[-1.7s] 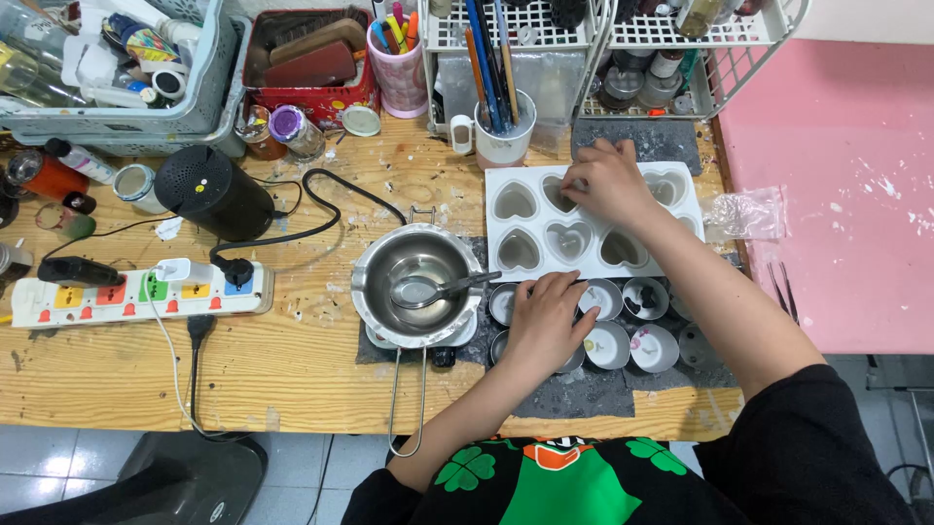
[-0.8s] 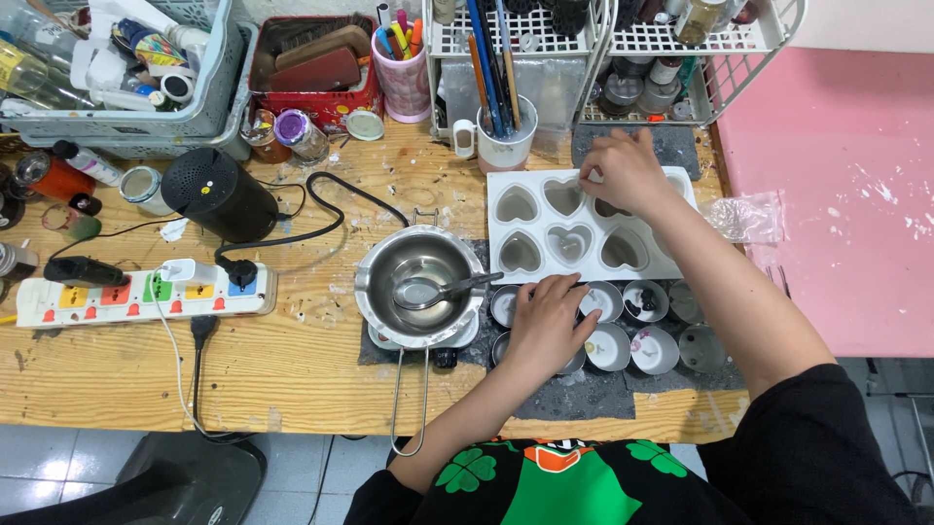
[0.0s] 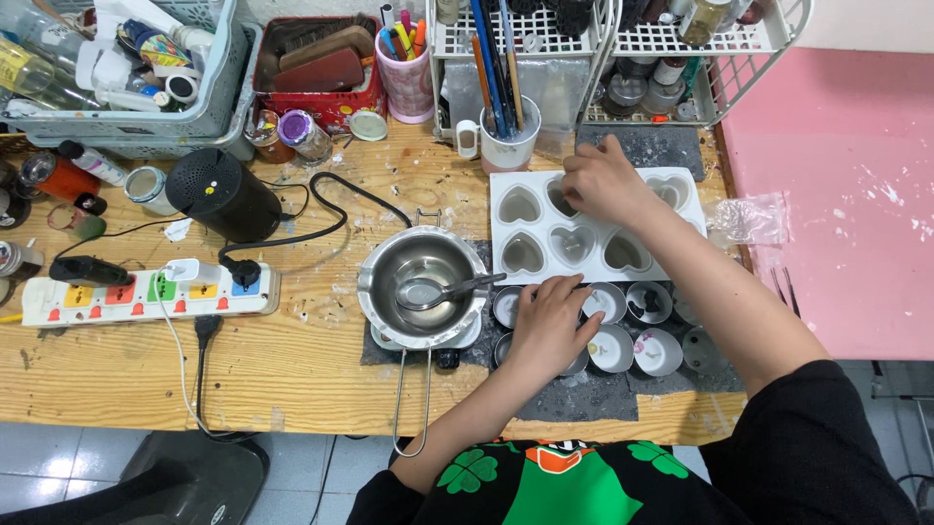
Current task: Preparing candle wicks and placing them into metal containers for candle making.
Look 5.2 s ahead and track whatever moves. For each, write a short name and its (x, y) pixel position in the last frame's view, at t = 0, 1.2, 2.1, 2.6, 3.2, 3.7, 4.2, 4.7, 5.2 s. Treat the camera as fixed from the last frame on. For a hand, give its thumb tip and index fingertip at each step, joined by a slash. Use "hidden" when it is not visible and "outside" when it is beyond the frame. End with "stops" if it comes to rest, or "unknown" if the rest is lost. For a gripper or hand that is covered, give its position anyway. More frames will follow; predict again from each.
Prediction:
left hand: (598, 319)/(586, 292) (599, 321)/(588, 294) (598, 321)/(588, 294) (599, 322)/(588, 295) (600, 321)/(589, 294) (601, 322)/(588, 294) (601, 322)/(590, 294) (603, 319)/(600, 289) (640, 340)/(641, 311)
right hand: (574, 200)/(578, 195) (571, 201)/(579, 198) (570, 200)/(576, 197) (573, 200)/(578, 198) (572, 200)/(580, 198) (572, 199)/(573, 195) (598, 197)/(592, 188) (787, 282)/(790, 273) (721, 310)/(727, 294)

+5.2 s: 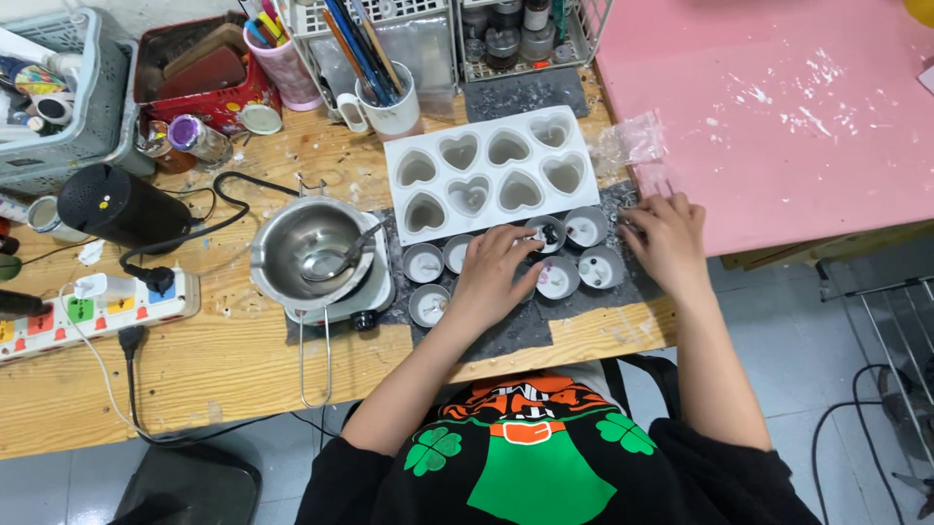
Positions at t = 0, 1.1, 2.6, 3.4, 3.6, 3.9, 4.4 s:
short white candle wick with metal tab: hidden (631, 266) (553, 260) (542, 247) (541, 246) (535, 245) (534, 241)
left hand: (541, 270)/(539, 243) (622, 265)/(622, 257) (548, 270)/(550, 257) (530, 258)/(536, 247) (528, 251)/(537, 242) (525, 249)/(532, 239) (527, 245)/(533, 231)
right hand: (623, 232)/(625, 216) (639, 277)/(641, 271) (561, 271)/(561, 258) (555, 260)/(552, 243) (553, 259)/(550, 242) stops

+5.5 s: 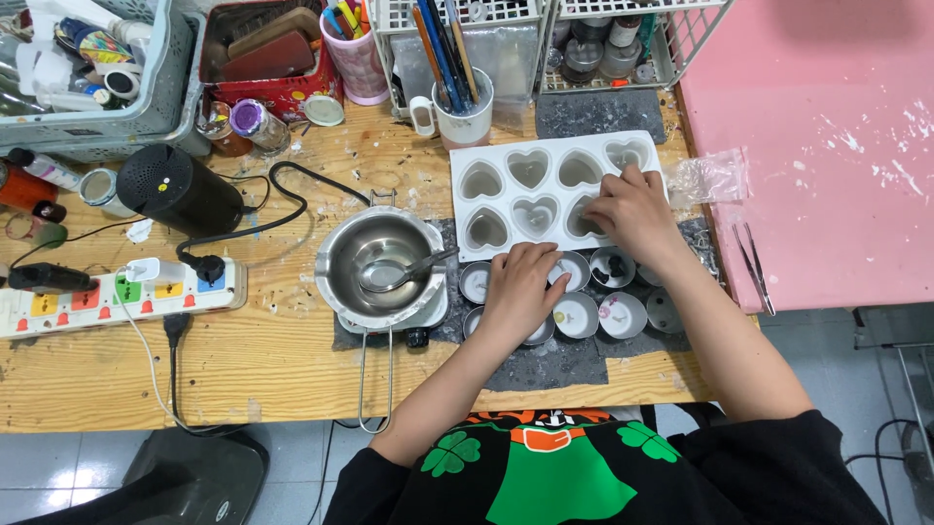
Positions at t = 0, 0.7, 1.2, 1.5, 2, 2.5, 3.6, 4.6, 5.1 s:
short white candle wick with metal tab: hidden hidden hidden hidden hidden hidden (721, 295) (682, 291) (659, 250)
left hand: (567, 280)/(557, 256) (566, 281)/(558, 256) (566, 282)/(558, 257) (566, 283)/(558, 257) (567, 283)/(559, 258) (568, 281)/(560, 255) (670, 319)/(677, 281) (657, 306)/(666, 286) (608, 297)/(603, 265)
right hand: (589, 222)/(591, 214) (590, 219)/(588, 210) (592, 222)/(588, 212) (592, 223)/(590, 213) (593, 221)/(593, 213) (679, 219)/(682, 207) (726, 303)/(722, 288) (692, 300)/(697, 288) (666, 259)/(669, 244)

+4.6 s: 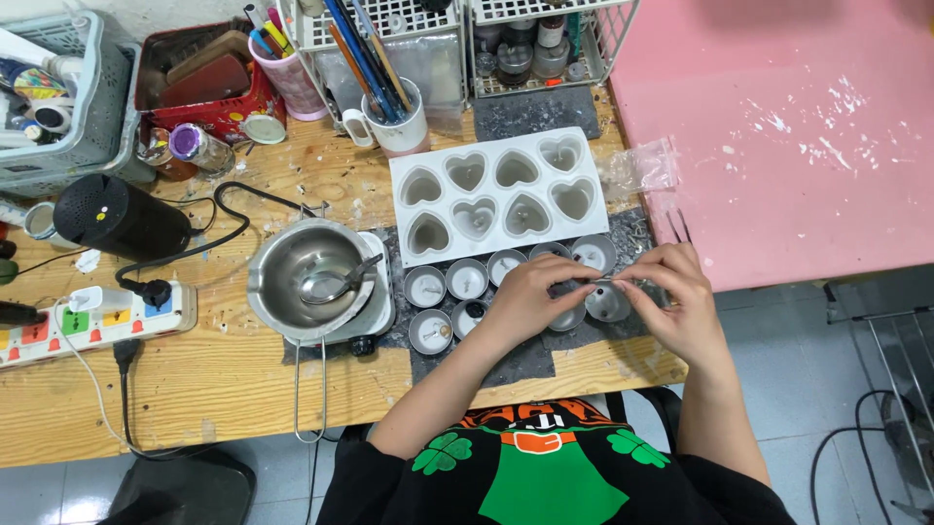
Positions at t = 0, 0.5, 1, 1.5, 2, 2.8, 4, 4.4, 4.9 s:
short white candle wick with metal tab: (607, 279) (577, 240) (424, 182) stops
left hand: (589, 294)/(597, 274) (543, 290)/(538, 259) (505, 288)/(494, 256) (507, 293)/(492, 260) (507, 293)/(493, 260) (510, 294)/(494, 263) (511, 294)/(498, 261) (508, 288)/(497, 255) (524, 289)/(524, 261)
right hand: (621, 286)/(623, 274) (588, 248)/(589, 233) (437, 189)/(432, 182) (431, 191)/(427, 182) (434, 193)/(431, 186) (434, 192)/(428, 184) (453, 178)/(443, 167) (647, 204)/(648, 187) (647, 256)/(649, 243)

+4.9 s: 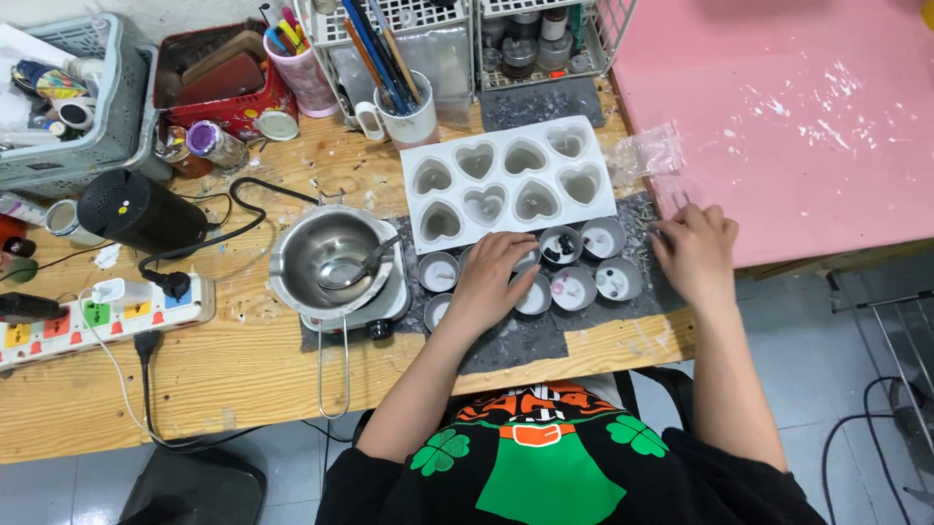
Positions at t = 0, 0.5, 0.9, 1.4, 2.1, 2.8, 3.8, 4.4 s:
short white candle wick with metal tab: hidden hidden hidden (648, 221) (660, 208) (635, 258) (600, 252) (596, 247)
left hand: (536, 273)/(535, 246) (598, 288)/(596, 259) (637, 273)/(633, 246) (630, 215)/(628, 221) (659, 207)/(660, 195) (625, 268)/(622, 254) (590, 263)/(592, 244) (589, 262)/(588, 243)
right hand: (653, 240)/(655, 228) (645, 235)/(650, 229) (645, 233)/(653, 228) (641, 243)/(651, 233) (649, 235)/(664, 210) (645, 263)/(650, 255) (612, 258)/(613, 245) (610, 254)/(608, 244)

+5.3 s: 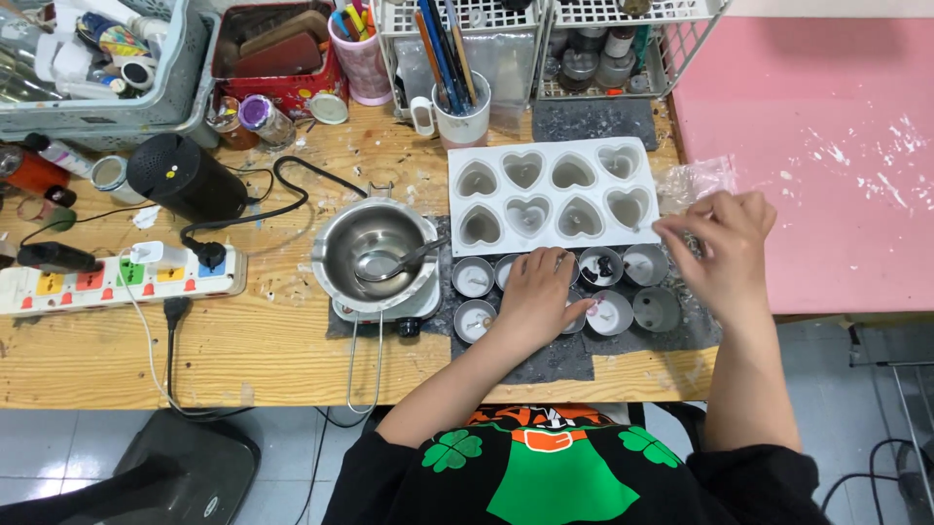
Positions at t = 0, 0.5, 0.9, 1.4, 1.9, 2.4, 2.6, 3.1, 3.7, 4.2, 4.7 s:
short white candle wick with metal tab: (651, 226) (635, 203) (627, 208) stops
right hand: (657, 236)/(662, 227) (639, 212)/(642, 206) (635, 216)/(632, 209) stops

